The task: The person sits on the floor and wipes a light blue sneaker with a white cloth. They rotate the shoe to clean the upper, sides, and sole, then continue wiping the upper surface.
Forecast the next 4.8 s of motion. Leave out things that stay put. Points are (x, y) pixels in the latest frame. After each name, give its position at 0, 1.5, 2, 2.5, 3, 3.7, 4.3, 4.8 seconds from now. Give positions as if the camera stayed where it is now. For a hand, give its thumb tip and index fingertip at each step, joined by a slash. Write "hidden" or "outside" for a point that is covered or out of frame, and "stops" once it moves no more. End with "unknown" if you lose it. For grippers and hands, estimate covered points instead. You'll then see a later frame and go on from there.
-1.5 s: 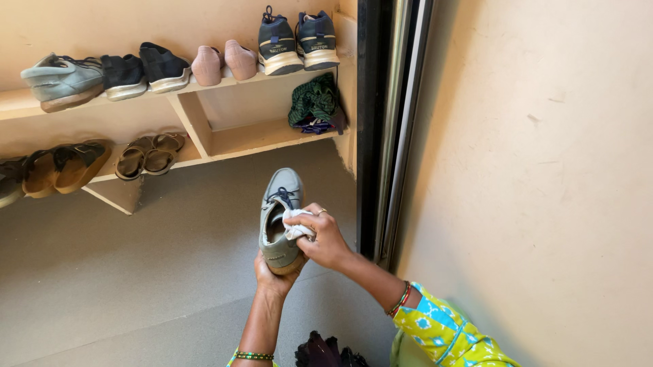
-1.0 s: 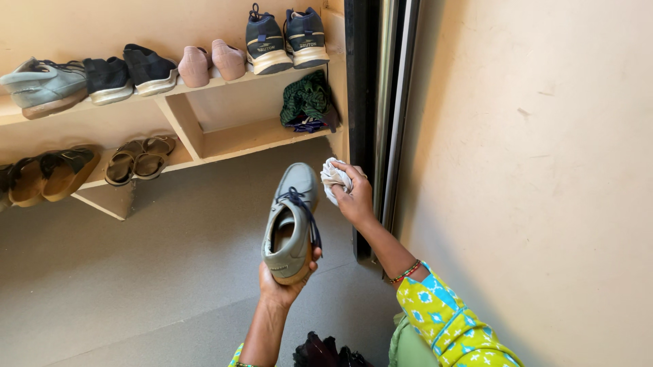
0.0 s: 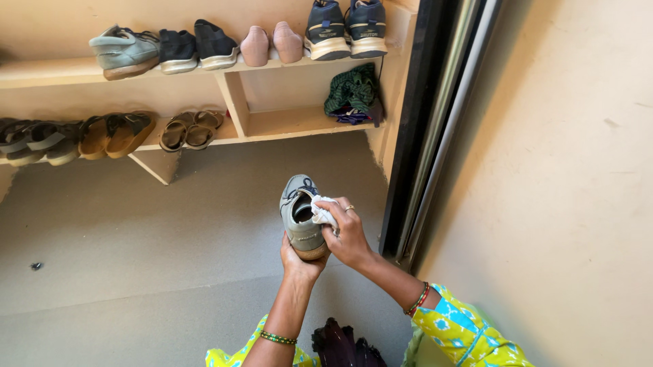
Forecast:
light blue sneaker with dark laces: (303, 216) (341, 223) (343, 226) (343, 229) (338, 236) (335, 238) (341, 229) (324, 202)
white cloth: (323, 212) (340, 196) (345, 189) (374, 176) (344, 198) (348, 193) (404, 166) (361, 196)
left hand: (286, 232)/(305, 217) (333, 232)/(322, 218) (327, 231)/(320, 221) (332, 238)/(324, 223) (325, 233)/(321, 221) (317, 237)/(317, 227) (304, 241)/(314, 250) (297, 222)/(328, 221)
right hand: (327, 225)/(318, 204) (345, 205)/(344, 190) (344, 202)/(343, 195) (375, 181)/(368, 159) (339, 215)/(321, 209) (340, 213)/(329, 205) (401, 161)/(399, 151) (353, 189)/(353, 181)

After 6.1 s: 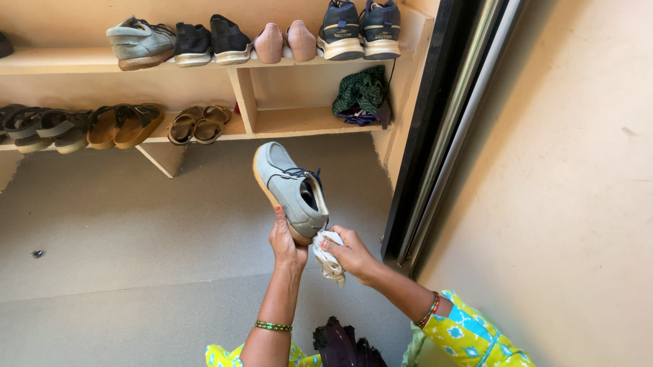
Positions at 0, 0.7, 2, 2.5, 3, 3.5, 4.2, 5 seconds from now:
light blue sneaker with dark laces: (291, 191) (322, 193) (352, 205) (356, 231) (347, 220) (341, 223) (330, 206) (333, 208)
white cloth: (329, 255) (330, 220) (347, 208) (382, 176) (352, 186) (370, 172) (387, 173) (405, 173)
left hand: (276, 208)/(291, 203) (309, 215)/(309, 207) (335, 218)/(336, 210) (351, 244)/(342, 221) (336, 228)/(330, 213) (322, 230)/(325, 220) (301, 217)/(314, 216) (302, 222)/(318, 224)
right hand: (320, 242)/(319, 241) (329, 231)/(321, 213) (345, 218)/(337, 205) (375, 179)/(380, 166) (352, 201)/(341, 189) (368, 183)/(370, 159) (389, 182)/(387, 157) (411, 179)/(401, 159)

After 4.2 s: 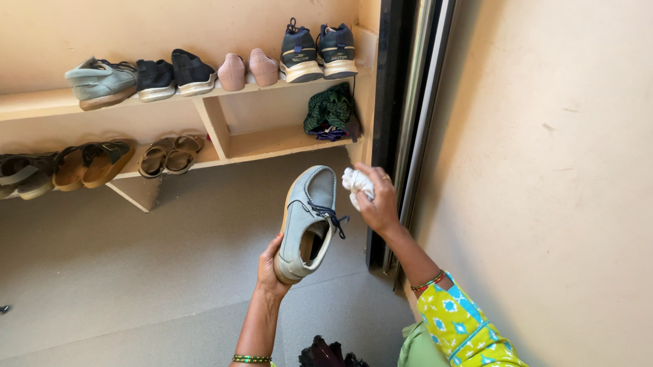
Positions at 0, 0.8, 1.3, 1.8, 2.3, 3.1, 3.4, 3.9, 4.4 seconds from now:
light blue sneaker with dark laces: (308, 222) (312, 223) (316, 224) (299, 228) (295, 226) (331, 243) (332, 245) (318, 232) (319, 233)
white cloth: (357, 185) (374, 183) (354, 192) (320, 223) (301, 245) (332, 200) (359, 182) (303, 242) (347, 182)
left hand: (280, 236)/(294, 233) (281, 241)/(299, 240) (288, 239)/(312, 235) (279, 243)/(295, 228) (273, 238)/(292, 227) (315, 247)/(317, 239) (310, 255)/(315, 243) (298, 243)/(306, 239) (288, 244)/(305, 247)
right hand: (359, 193)/(355, 170) (381, 188)/(369, 170) (352, 192)/(347, 180) (317, 227)/(314, 212) (289, 268)/(277, 258) (329, 211)/(323, 199) (358, 183)/(358, 168) (324, 246)/(308, 250) (346, 197)/(347, 168)

